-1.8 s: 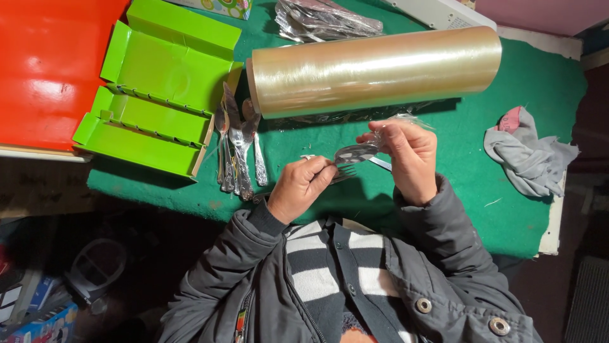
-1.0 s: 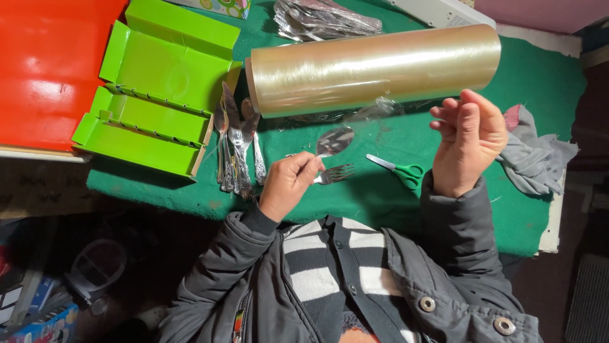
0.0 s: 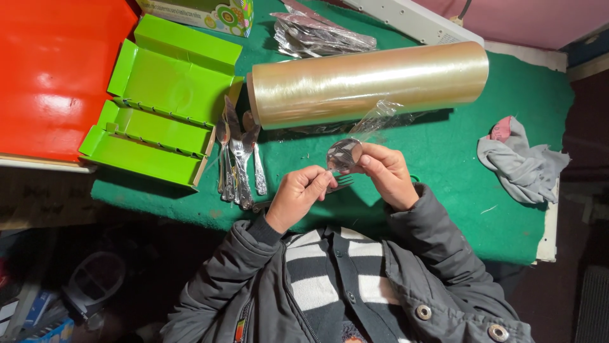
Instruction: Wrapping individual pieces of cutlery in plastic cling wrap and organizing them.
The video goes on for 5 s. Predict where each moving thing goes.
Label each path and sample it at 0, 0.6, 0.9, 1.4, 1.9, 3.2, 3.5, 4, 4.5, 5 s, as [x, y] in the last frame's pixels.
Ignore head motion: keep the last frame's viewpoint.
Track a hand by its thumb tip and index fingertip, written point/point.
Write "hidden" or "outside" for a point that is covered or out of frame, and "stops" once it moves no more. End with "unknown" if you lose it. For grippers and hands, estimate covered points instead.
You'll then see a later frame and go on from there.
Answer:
large metal spoon: [333, 169] [333, 169] [328, 167] [312, 175] [315, 179] [321, 155] [320, 157] [304, 153] stops
piece of clear cling wrap: [370, 125] [388, 135] [384, 134] [355, 178] [339, 192] hidden hidden hidden hidden hidden
left hand: [329, 175]/[333, 187] [330, 177]/[329, 181] [325, 176]/[321, 174] [306, 178]/[313, 169] [309, 185]/[321, 176] [329, 167]/[330, 166] [329, 168]/[332, 167] [303, 151]/[306, 147] [306, 152]/[309, 150] [299, 149]/[302, 149]
right hand: [365, 158]/[349, 157] [373, 148]/[363, 144] [375, 146]/[367, 148] [358, 192]/[357, 188] [351, 200]/[337, 184] [333, 183]/[342, 190] [339, 178]/[347, 184] [337, 188]/[340, 179] [341, 182]/[345, 176] [342, 178]/[355, 177]

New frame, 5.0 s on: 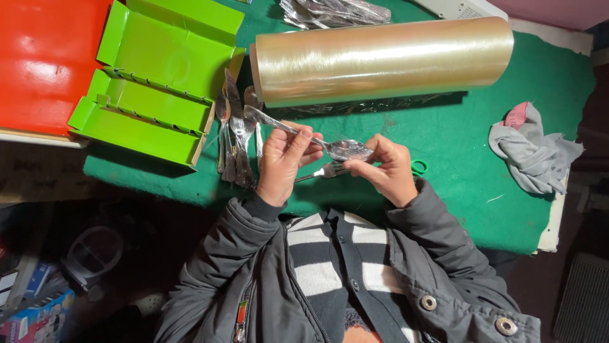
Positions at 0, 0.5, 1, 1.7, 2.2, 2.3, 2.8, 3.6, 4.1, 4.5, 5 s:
large metal spoon: [310, 138] [302, 135] [309, 145] [312, 153] [321, 154] [322, 154] [310, 142] [334, 164] [356, 149] [350, 154] [339, 148]
left hand: [304, 132]/[307, 132] [299, 130]/[302, 128] [322, 151]/[324, 146] [324, 153]/[325, 148] [332, 158]/[331, 152] [334, 158]/[332, 153] [319, 146]/[322, 143] [329, 173]/[335, 167] [333, 165]/[344, 153] [341, 168]/[342, 184] [331, 161]/[330, 172]
right hand: [348, 163]/[362, 162] [354, 161]/[360, 143] [354, 162]/[350, 153] [356, 159]/[357, 148] [340, 166]/[346, 157] [336, 166]/[346, 157] [340, 167]/[350, 152] [394, 133]/[359, 130] [380, 130]/[363, 129] [358, 142]/[354, 143] [384, 123]/[385, 102]

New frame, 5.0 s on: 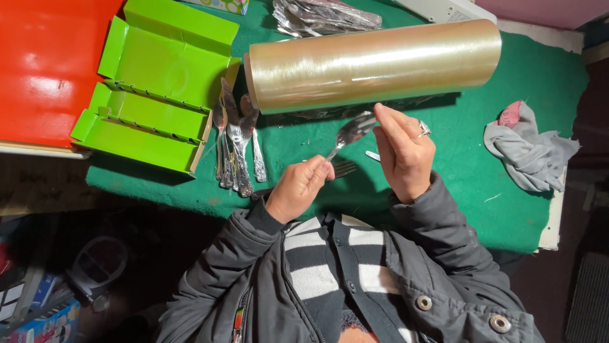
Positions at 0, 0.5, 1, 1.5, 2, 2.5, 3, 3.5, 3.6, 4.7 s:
large metal spoon: [335, 152] [337, 153] [337, 163] [325, 145] [330, 149] [311, 146] [313, 162] [305, 163] [303, 162] [204, 129]
left hand: [328, 166]/[327, 177] [329, 169]/[326, 175] [332, 173]/[327, 179] [320, 161]/[322, 178] [324, 165]/[325, 181] [311, 157]/[311, 169] [314, 171]/[311, 173] [310, 170]/[299, 173] [308, 171]/[298, 172] [230, 149]/[212, 130]
right hand: [379, 127]/[378, 107] [377, 128]/[371, 113] [346, 157]/[342, 149] [383, 138]/[385, 107] [374, 141]/[367, 107] [360, 149]/[362, 115] [339, 147]/[321, 143] [330, 154]/[324, 142] [330, 157]/[317, 141] [336, 180]/[341, 158]

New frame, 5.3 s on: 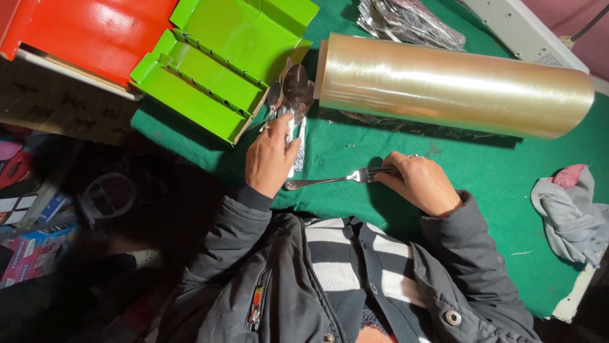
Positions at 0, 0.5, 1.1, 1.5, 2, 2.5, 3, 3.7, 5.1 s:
large roll of cling wrap: [456, 87] [456, 87] [456, 87] [446, 92] [444, 92] [447, 90] [449, 97] stops
left hand: [299, 140]/[288, 116] [309, 146]/[302, 124] [323, 131]/[306, 92] [314, 101]/[307, 67] [310, 103]/[297, 91] [318, 104]/[306, 91] [318, 101]/[313, 81] [318, 99]/[317, 86] [318, 103]/[317, 91]
right hand: [380, 178]/[387, 169] [381, 174]/[387, 165] [540, 132]/[598, 132] [553, 134]/[564, 127] [562, 146]/[562, 138] [514, 163]/[534, 150] [504, 162]/[528, 156] [507, 159]/[539, 147] [511, 161]/[540, 151]

